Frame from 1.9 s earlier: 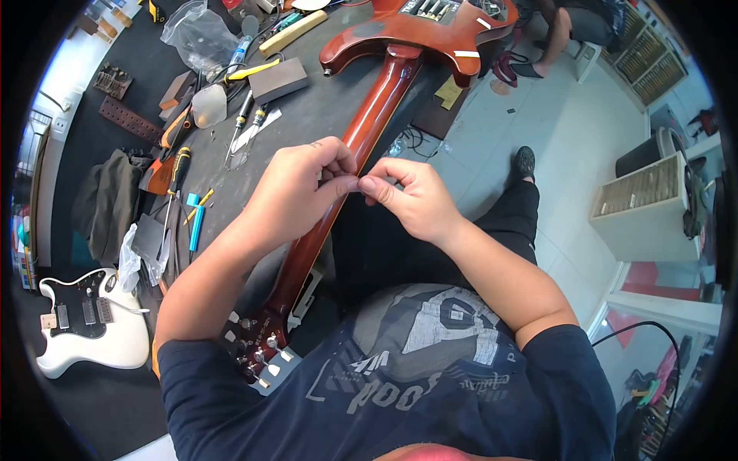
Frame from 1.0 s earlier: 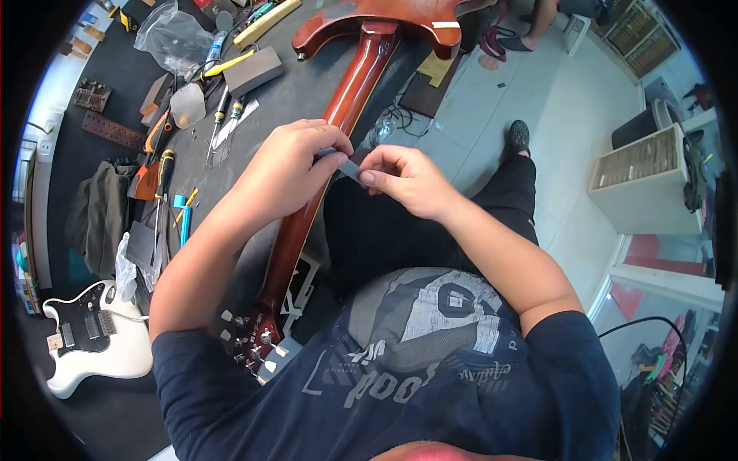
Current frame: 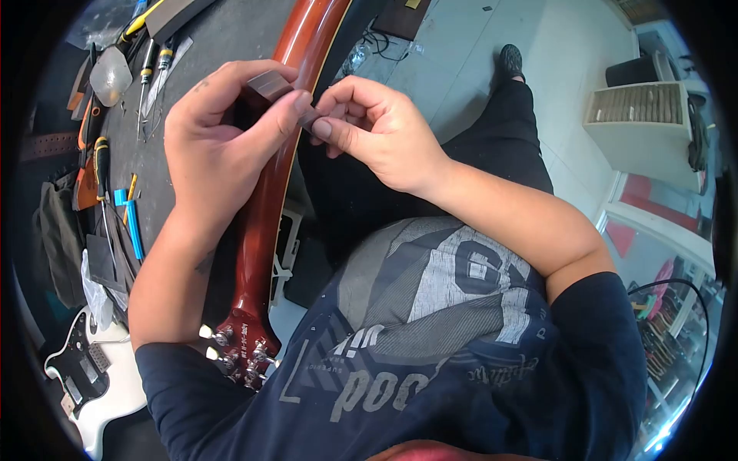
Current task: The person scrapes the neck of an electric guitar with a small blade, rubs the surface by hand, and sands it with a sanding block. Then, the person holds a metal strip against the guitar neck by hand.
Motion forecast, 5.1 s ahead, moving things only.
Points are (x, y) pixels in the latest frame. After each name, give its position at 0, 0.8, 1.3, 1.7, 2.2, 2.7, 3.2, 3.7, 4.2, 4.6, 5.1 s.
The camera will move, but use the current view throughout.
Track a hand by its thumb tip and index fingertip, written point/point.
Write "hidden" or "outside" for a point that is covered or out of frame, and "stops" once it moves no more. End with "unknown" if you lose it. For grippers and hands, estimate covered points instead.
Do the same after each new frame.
small flat steel blade: (287, 101) (286, 104) (284, 106) (281, 113) (283, 108) (285, 107) (284, 108) (282, 110) (282, 105) (282, 115) (242, 62)
left hand: (295, 99)/(289, 80) (294, 103)/(290, 93) (292, 105)/(289, 94) (291, 111)/(288, 99) (291, 103)/(288, 96) (295, 103)/(291, 95) (293, 106)/(290, 96) (290, 107)/(289, 99) (293, 101)/(289, 89) (292, 108)/(291, 100) (214, 51)/(223, 39)
right hand: (314, 127)/(313, 119) (311, 129)/(305, 123) (312, 129)/(306, 125) (311, 137)/(307, 134) (311, 131)/(306, 127) (313, 130)/(309, 127) (313, 130)/(307, 126) (313, 129)/(310, 130) (316, 120)/(312, 120) (310, 136)/(308, 133) (284, 146)/(290, 153)

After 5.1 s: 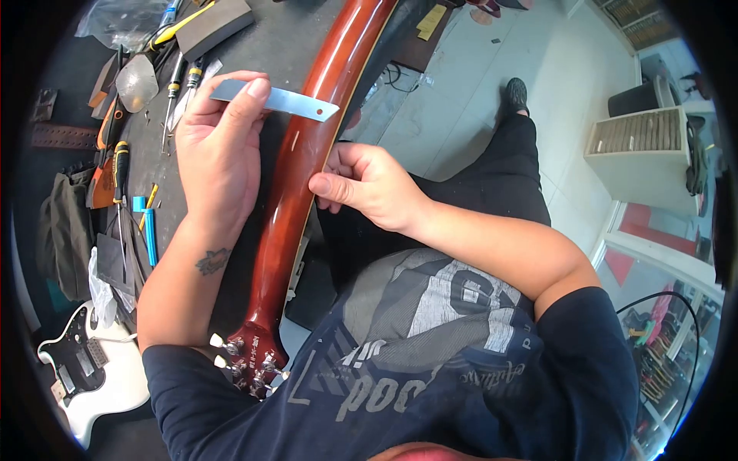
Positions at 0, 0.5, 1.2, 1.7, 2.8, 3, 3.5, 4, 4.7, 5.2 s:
small flat steel blade: (277, 100) (280, 104) (226, 77) (234, 78) (244, 79) (235, 75) (227, 65) (236, 60) (255, 36) (261, 45)
left hand: (252, 87)/(259, 75) (261, 91)/(265, 78) (222, 67)/(211, 66) (219, 66)/(213, 64) (233, 69)/(224, 60) (221, 65)/(214, 60) (220, 68)/(211, 74) (228, 75)/(219, 75) (240, 81)/(215, 72) (230, 92)/(201, 89)
right hand: (309, 180)/(311, 185) (312, 183)/(312, 190) (525, 459)/(500, 410) unknown

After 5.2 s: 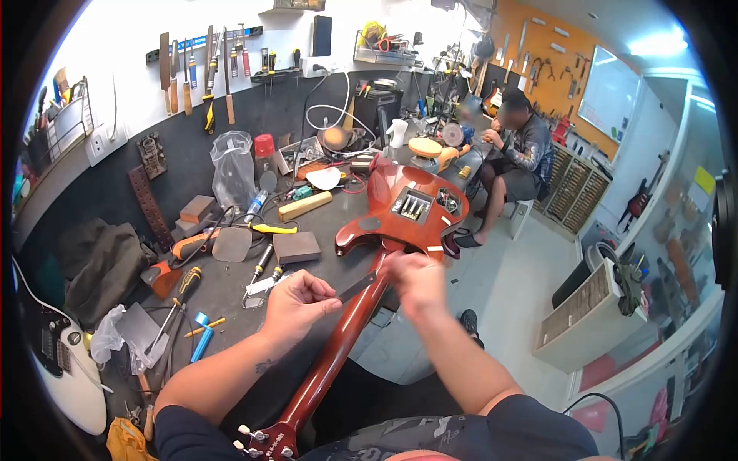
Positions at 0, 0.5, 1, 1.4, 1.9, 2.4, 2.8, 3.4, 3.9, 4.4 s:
small flat steel blade: (354, 289) (335, 282) (319, 277) (324, 281) (325, 282) (325, 283) (323, 283) (319, 296) stops
left hand: (337, 301)/(323, 293) (312, 288)/(312, 271) (315, 291)/(318, 276) (316, 292)/(319, 278) (317, 289)/(321, 278) (317, 290)/(322, 280) (316, 289)/(319, 280) (311, 298)/(313, 293) (322, 302)/(326, 285) (322, 301)/(328, 286)
right hand: (391, 257)/(388, 260) (363, 335)/(368, 300) (348, 388)/(340, 351) (348, 391)/(330, 363) (352, 373)/(346, 340) (357, 346)/(350, 318) (360, 349)/(348, 323) (356, 358)/(340, 339) (361, 356)/(349, 329) (358, 366)/(338, 354)

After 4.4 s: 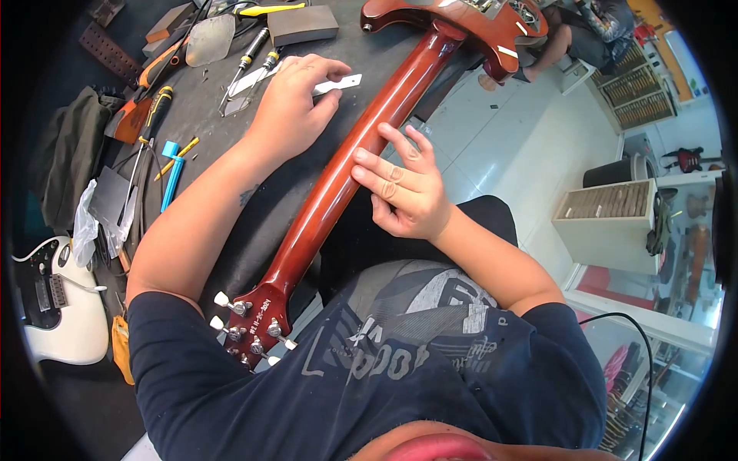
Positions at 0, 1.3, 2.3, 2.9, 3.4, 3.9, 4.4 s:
left hand: (334, 92)/(345, 70) (333, 92)/(348, 75) (321, 92)/(320, 85) (320, 92)/(315, 87) (319, 91)/(314, 86) (322, 86)/(314, 85) (322, 91)/(318, 77)
right hand: (381, 193)/(352, 175) (364, 204)/(352, 168) (374, 194)/(350, 167) (389, 167)/(365, 139) (387, 180)/(361, 155) (406, 135)/(387, 109) (262, 50)/(294, 10)

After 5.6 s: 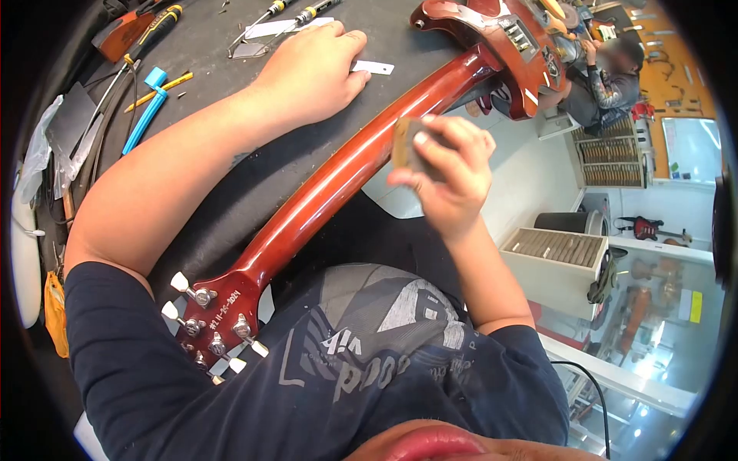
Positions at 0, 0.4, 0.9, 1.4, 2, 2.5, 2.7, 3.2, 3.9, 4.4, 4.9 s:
gray and yellow sanding block: (422, 150) (401, 170) (483, 142) (403, 171) (404, 223) (434, 222) (433, 223) (472, 225) (418, 213) (418, 211) (397, 213)
left hand: (360, 71)/(348, 57) (362, 72)/(349, 56) (360, 73)/(348, 58) (360, 72)/(348, 58) (359, 69)/(349, 59) (361, 64)/(356, 56) (392, 137)/(409, 126) (384, 173)/(404, 166) (383, 161)/(399, 156) (384, 159)/(399, 157) (384, 165)/(395, 159)
right hand: (384, 194)/(413, 150) (373, 210)/(398, 164) (437, 176)/(488, 130) (374, 211)/(399, 154) (375, 288)/(407, 214) (386, 288)/(423, 213) (393, 279)/(427, 213) (434, 260)/(487, 206) (432, 207)/(431, 190) (432, 207)/(431, 193) (408, 207)/(408, 195)

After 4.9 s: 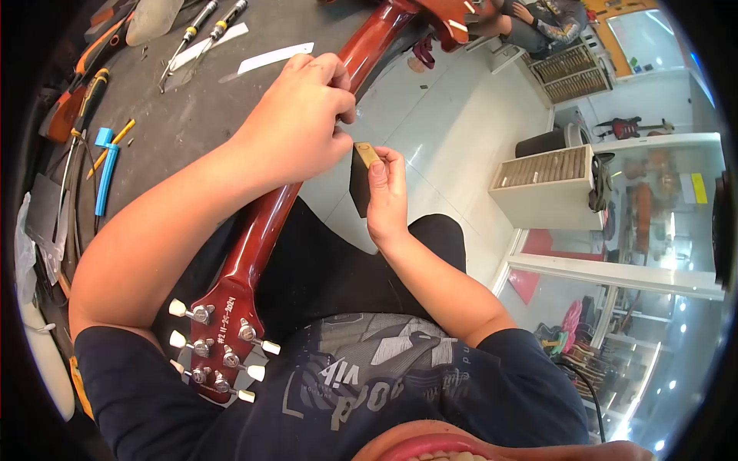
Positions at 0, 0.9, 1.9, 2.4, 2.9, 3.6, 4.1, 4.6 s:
gray and yellow sanding block: (366, 177) (366, 193) (347, 191) (348, 188) (373, 221) (384, 73) (411, 126) (364, 177)
right hand: (372, 166)/(370, 156) (370, 178)/(369, 165) (334, 203)/(349, 173) (332, 200)/(354, 174) (360, 208)/(374, 208) (401, 46)/(394, 59) (435, 108)/(424, 119) (358, 163)/(368, 166)

